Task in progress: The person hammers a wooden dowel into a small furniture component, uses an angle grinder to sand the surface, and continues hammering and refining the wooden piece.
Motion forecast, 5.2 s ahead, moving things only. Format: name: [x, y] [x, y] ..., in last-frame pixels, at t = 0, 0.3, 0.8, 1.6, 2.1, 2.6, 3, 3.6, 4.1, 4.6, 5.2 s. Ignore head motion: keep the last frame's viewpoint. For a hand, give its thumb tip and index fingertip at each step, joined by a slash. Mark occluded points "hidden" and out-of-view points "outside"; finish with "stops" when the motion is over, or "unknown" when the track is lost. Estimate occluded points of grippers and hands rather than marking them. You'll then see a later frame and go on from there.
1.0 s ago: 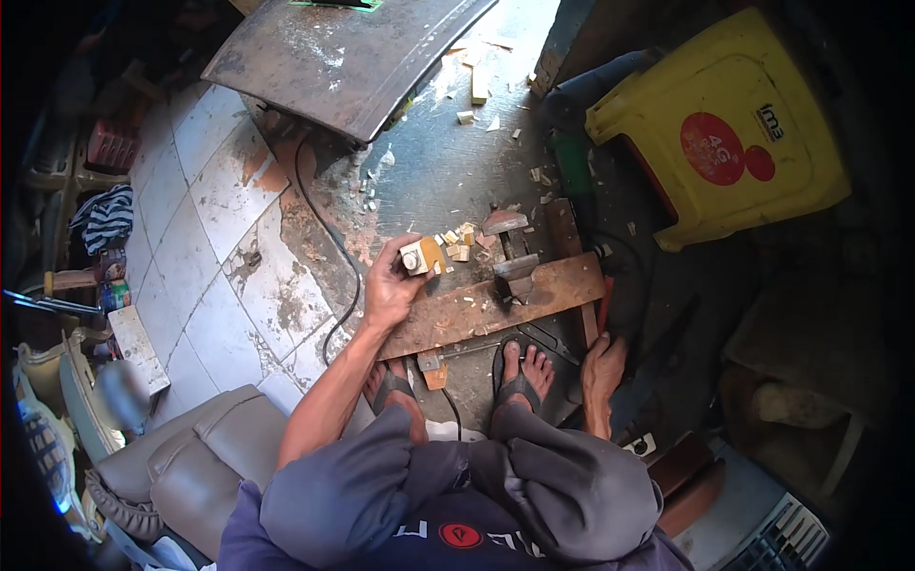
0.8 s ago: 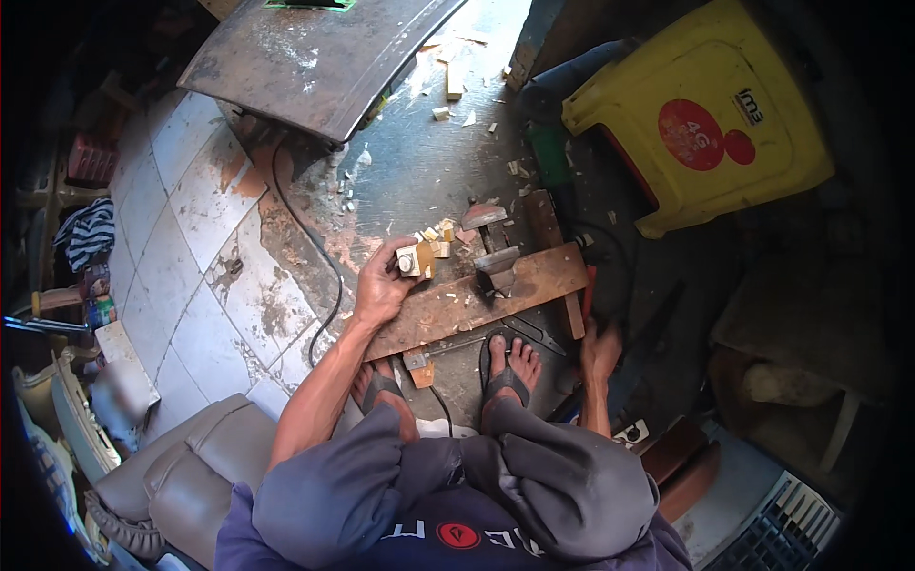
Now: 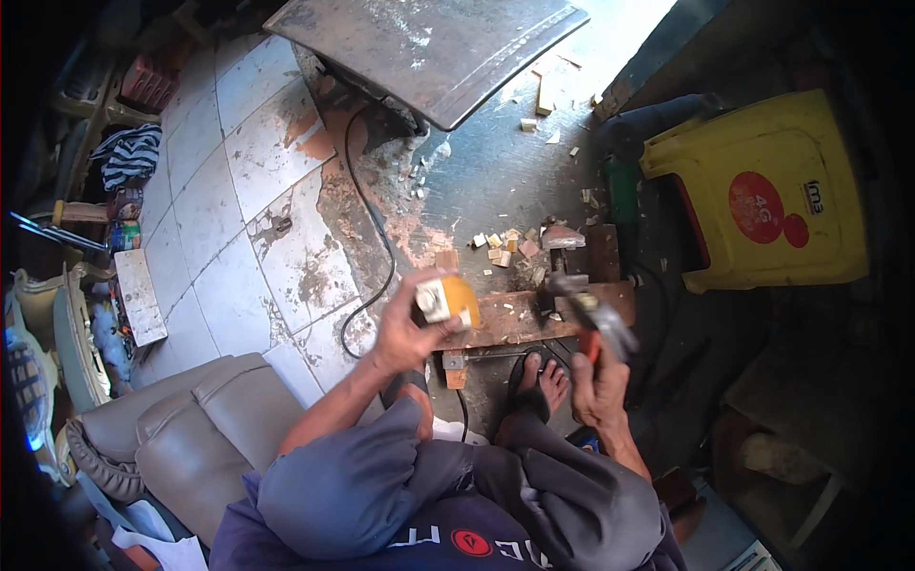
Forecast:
wooden furniture piece with dowel: [448, 301] [466, 320] [492, 319] [502, 317] [502, 318] [505, 315] [507, 313] [509, 315] [513, 321] [512, 320] [509, 309]
claw hammer with orange-red handle: [593, 333] [565, 331] [563, 367] [589, 399] [607, 389] [556, 362] [621, 399] [642, 425] [597, 371] [579, 352] [599, 332]
left hand: [463, 323]/[446, 272] [476, 334]/[470, 296] [494, 331]/[497, 290] [495, 330]/[505, 292] [489, 322]/[507, 292] [486, 318]/[511, 291] [489, 318]/[512, 291] [488, 319]/[515, 294] [491, 325]/[517, 298] [489, 321]/[515, 296] [516, 335]/[500, 295]
right hand: [582, 354]/[586, 330] [558, 356]/[557, 333] [552, 387]/[556, 360] [573, 387]/[567, 373] [569, 393]/[570, 377] [567, 389]/[569, 381] [565, 394]/[576, 382] [567, 393]/[570, 381] [570, 392]/[580, 391] [579, 382]/[590, 375] [593, 367]/[599, 345]

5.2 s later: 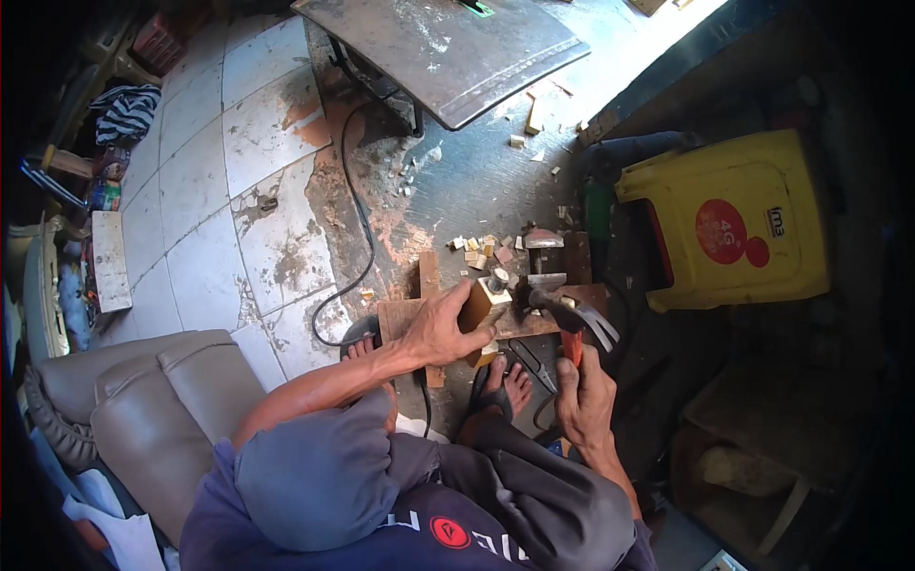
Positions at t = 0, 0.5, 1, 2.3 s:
wooden furniture piece with dowel: [485, 304] [481, 301] [492, 301] [464, 319]
claw hammer with orange-red handle: [570, 328] [552, 327] [665, 371] [516, 334]
left hand: [490, 329]/[477, 291] [494, 321]/[473, 281] [489, 325]/[477, 286] [482, 349]/[495, 309]
right hand: [565, 361]/[570, 341] [552, 360]/[558, 335] [581, 359]/[590, 338] [532, 372]/[541, 361]

